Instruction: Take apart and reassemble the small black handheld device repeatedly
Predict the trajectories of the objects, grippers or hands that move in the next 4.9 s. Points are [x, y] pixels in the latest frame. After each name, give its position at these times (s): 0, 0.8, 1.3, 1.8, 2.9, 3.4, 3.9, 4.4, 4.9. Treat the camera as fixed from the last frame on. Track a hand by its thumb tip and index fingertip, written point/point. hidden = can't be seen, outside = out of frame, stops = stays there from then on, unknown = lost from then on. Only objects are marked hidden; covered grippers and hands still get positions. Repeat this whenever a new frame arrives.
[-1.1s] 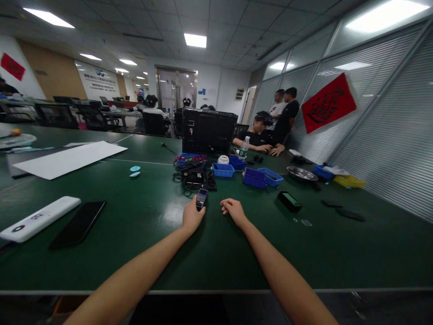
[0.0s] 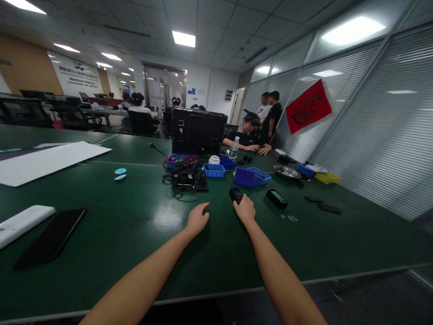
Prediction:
black device casing: [237, 196] [225, 198] [219, 206] [218, 208] [220, 209] [220, 210] [226, 216] [224, 210] [223, 210]
green circuit board with display: hidden [237, 193] [237, 193] [237, 193] [242, 195] [244, 196] [245, 196] [239, 196] [228, 199]
left hand: [207, 214]/[209, 203] [207, 214]/[210, 206] [207, 214]/[211, 206] [205, 212]/[209, 204] [220, 220]/[215, 201] [219, 219]/[215, 201] [218, 218]/[213, 198] stops
right hand: [235, 200]/[243, 194] [232, 193]/[229, 199] [228, 198]/[228, 200] [228, 199]/[229, 210] [242, 200]/[246, 195] [245, 197]/[251, 195] [248, 200]/[253, 195] [241, 201]/[244, 197] [237, 204]/[233, 197]

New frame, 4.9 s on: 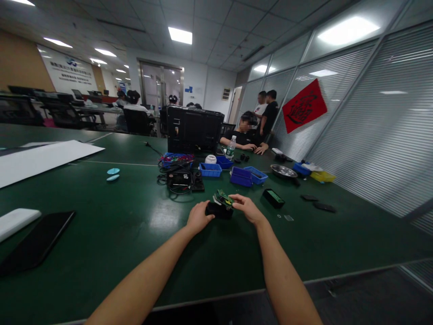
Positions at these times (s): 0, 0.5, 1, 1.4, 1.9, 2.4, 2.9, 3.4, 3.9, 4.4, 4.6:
black device casing: [219, 210] [219, 212] [219, 211] [220, 210] [219, 210] [218, 207] [219, 206] [221, 204] [225, 206] [208, 203] [205, 204]
left hand: [213, 216]/[210, 201] [213, 217]/[211, 201] [213, 216]/[210, 201] [213, 215]/[210, 200] [212, 214]/[209, 198] [206, 209]/[206, 199] [206, 207]/[205, 198] [205, 207]/[205, 200] [206, 207]/[206, 200] [209, 213]/[201, 197] [206, 213]/[200, 198]
right hand: [233, 205]/[229, 197] [230, 208]/[226, 201] [228, 210]/[224, 202] [224, 215]/[221, 201] [225, 214]/[221, 202] [219, 213]/[221, 204] [223, 203]/[227, 208] [221, 205]/[224, 197] [228, 200]/[227, 202] [217, 206]/[216, 205] [222, 205]/[220, 204]

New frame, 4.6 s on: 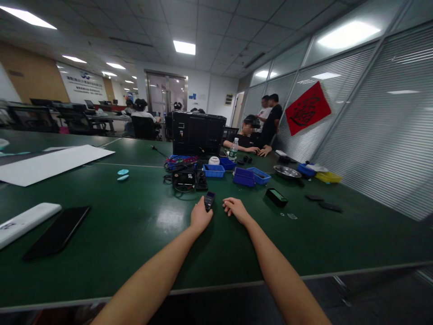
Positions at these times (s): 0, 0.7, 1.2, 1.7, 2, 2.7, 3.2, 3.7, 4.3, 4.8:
black device casing: [209, 201] [133, 194] [125, 192] [158, 198] [187, 199] [220, 198] [237, 195] [240, 186] [215, 208] [217, 210]
left hand: [210, 210]/[204, 196] [137, 201]/[127, 193] [130, 194]/[119, 192] [161, 200]/[153, 194] [189, 204]/[182, 196] [213, 215]/[211, 196] [212, 214]/[210, 197] [212, 213]/[211, 198] [214, 208]/[205, 195] [218, 212]/[210, 197]
right hand: [225, 203]/[223, 202] [226, 204]/[224, 203] [226, 204]/[224, 203] [225, 205]/[223, 203] [224, 205]/[221, 204] [220, 203]/[228, 192] [236, 200]/[243, 192] [246, 188]/[246, 186] [222, 205]/[222, 211] [237, 202]/[242, 194]

